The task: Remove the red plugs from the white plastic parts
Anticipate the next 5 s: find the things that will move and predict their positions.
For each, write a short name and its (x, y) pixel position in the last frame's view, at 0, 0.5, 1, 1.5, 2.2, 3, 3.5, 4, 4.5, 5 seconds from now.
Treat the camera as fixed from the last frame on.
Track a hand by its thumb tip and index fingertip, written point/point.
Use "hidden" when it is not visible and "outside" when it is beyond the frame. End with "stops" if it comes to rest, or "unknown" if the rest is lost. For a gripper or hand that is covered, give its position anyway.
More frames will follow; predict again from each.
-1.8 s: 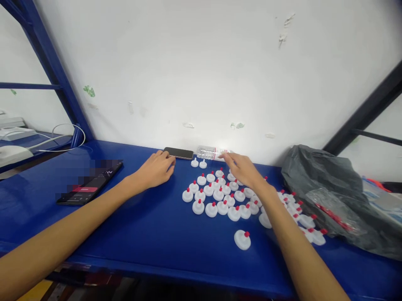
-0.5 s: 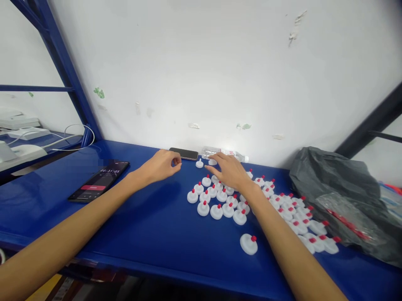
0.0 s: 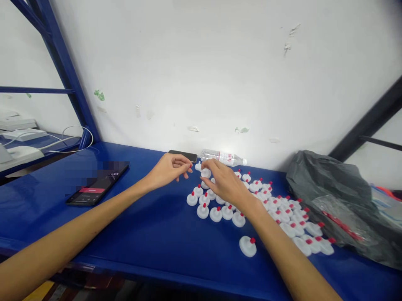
white plastic cap: (205, 173) (204, 176) (202, 172) (201, 170) (200, 175) (199, 174) (234, 160) (236, 164) (230, 172) hidden
small red plug: (192, 166) (198, 171) (197, 172) (197, 171) hidden hidden (227, 157) (234, 161) (230, 169) hidden
left hand: (193, 166)/(193, 168) (201, 172)/(200, 174) (199, 173)/(198, 174) (198, 170)/(198, 167) (195, 173)/(187, 187) (196, 169)/(189, 186) (167, 159)/(162, 165) (161, 178)/(154, 182) (169, 174)/(167, 176) (173, 175)/(172, 179)
right hand: (206, 177)/(201, 171) (203, 182)/(200, 173) (199, 179)/(200, 169) (196, 174)/(200, 167) (193, 182)/(199, 174) (194, 177)/(196, 172) (231, 160)/(229, 158) (234, 163)/(233, 162) (231, 169)/(229, 167) (212, 165)/(208, 166)

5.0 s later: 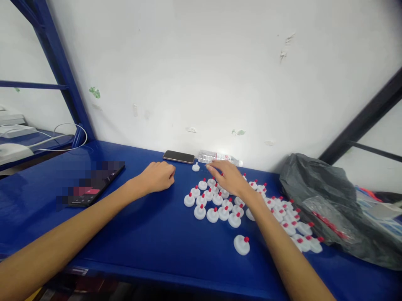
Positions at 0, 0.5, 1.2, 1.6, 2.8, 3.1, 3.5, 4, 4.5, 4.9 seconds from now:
white plastic cap: (196, 167) (196, 167) (199, 178) (201, 178) (199, 174) (200, 177) (200, 176) (197, 173) (190, 185) (191, 185)
small red plug: hidden (184, 166) (194, 173) (195, 174) hidden hidden hidden (192, 173) hidden hidden
left hand: (170, 176)/(169, 180) (183, 170)/(186, 171) (196, 174)/(197, 175) (196, 174)/(197, 174) (192, 177)/(189, 181) (194, 178)/(186, 185) (194, 177)/(187, 187) (192, 173)/(196, 171) (190, 183)/(198, 177) (192, 185)/(196, 183)
right hand: (209, 167)/(205, 167) (195, 168)/(192, 167) (197, 182)/(198, 177) (197, 182)/(197, 178) (192, 181)/(193, 170) (193, 184)/(193, 170) (194, 184)/(191, 170) (200, 177)/(199, 167) (216, 169)/(211, 167) (215, 174)/(210, 174)

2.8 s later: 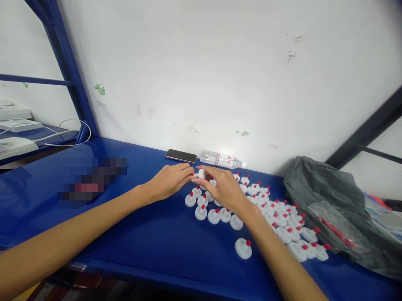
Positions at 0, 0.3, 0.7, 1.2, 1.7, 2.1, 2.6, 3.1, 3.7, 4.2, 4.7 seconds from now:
white plastic cap: (201, 174) (202, 176) (202, 176) (200, 172) (192, 184) (192, 184) hidden hidden hidden hidden hidden
left hand: (194, 176)/(191, 180) (196, 178)/(188, 185) (197, 176)/(189, 186) (194, 172)/(198, 171) (192, 182)/(200, 177) (194, 184)/(198, 183) (197, 183)/(204, 182) (198, 184)/(205, 182) (204, 204)/(207, 182) stops
right hand: (194, 180)/(195, 169) (195, 184)/(195, 170) (196, 184)/(194, 169) (203, 177)/(201, 166) (219, 169)/(213, 167) (218, 175)/(213, 174) (214, 176)/(210, 175) (214, 172)/(212, 174) (212, 172)/(210, 175) (210, 172)/(210, 178) (214, 169)/(216, 178)

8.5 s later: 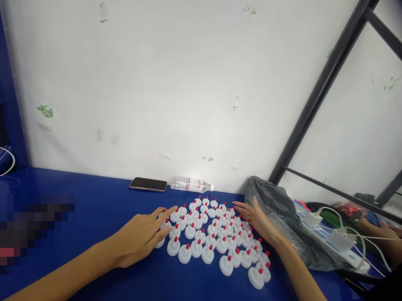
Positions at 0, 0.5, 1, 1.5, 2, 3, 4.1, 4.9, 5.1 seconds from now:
white plastic cap: (163, 216) (163, 216) (163, 216) (164, 213) (162, 211) (132, 190) (159, 209) (156, 200) (157, 201)
left hand: (170, 226)/(177, 209) (163, 207)/(169, 204) (166, 213)/(170, 212) (165, 208)/(164, 212) (166, 207)/(166, 211) (136, 181)/(137, 187) (162, 199)/(149, 211) (164, 195)/(146, 203) (159, 194)/(144, 199)
right hand: (253, 196)/(233, 202) (243, 190)/(224, 198) (227, 203)/(222, 202) (227, 202)/(222, 203) (234, 193)/(223, 198) (141, 213)/(134, 206) (153, 212)/(152, 203) (165, 211)/(155, 200) (170, 207)/(157, 199)

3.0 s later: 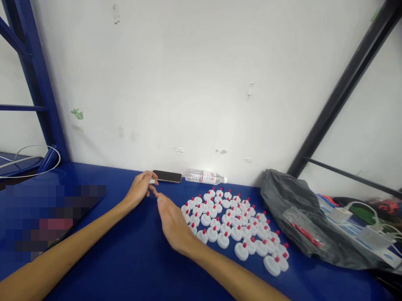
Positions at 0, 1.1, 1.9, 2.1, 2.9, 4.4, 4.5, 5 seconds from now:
white plastic cap: (152, 181) (177, 198) (173, 190) (174, 191) (174, 209) stops
left hand: (155, 174)/(156, 178) (178, 190)/(168, 200) (180, 186)/(165, 192) (175, 185)/(163, 189) (161, 195)/(156, 200) (180, 191)/(176, 196) (181, 190)/(175, 198) (183, 190)/(176, 202)
right hand: (161, 201)/(155, 194) (171, 200)/(170, 193) (182, 200)/(172, 190) (187, 197)/(174, 189) (171, 213)/(174, 206) (181, 198)/(178, 182) (180, 198)/(177, 184) (183, 195)/(179, 186)

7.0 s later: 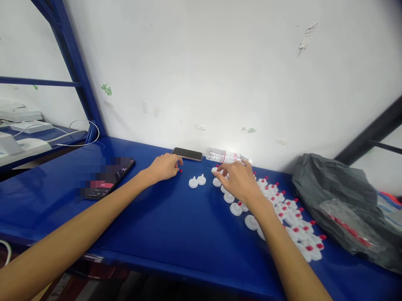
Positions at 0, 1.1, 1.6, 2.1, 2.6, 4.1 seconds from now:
white plastic cap: (215, 171) (206, 166) (205, 171) (251, 154) (218, 172) (209, 187)
small red plug: hidden (199, 163) (190, 165) (183, 167) (177, 168) (177, 168)
left hand: (176, 169)/(181, 167) (205, 167)/(205, 162) (203, 168)/(199, 173) (185, 151)/(179, 160) (172, 164)/(177, 164) (175, 162)/(178, 165)
right hand: (214, 172)/(217, 175) (205, 171)/(202, 158) (202, 174)/(199, 163) (246, 154)/(246, 149) (218, 168)/(218, 168) (214, 168)/(213, 165)

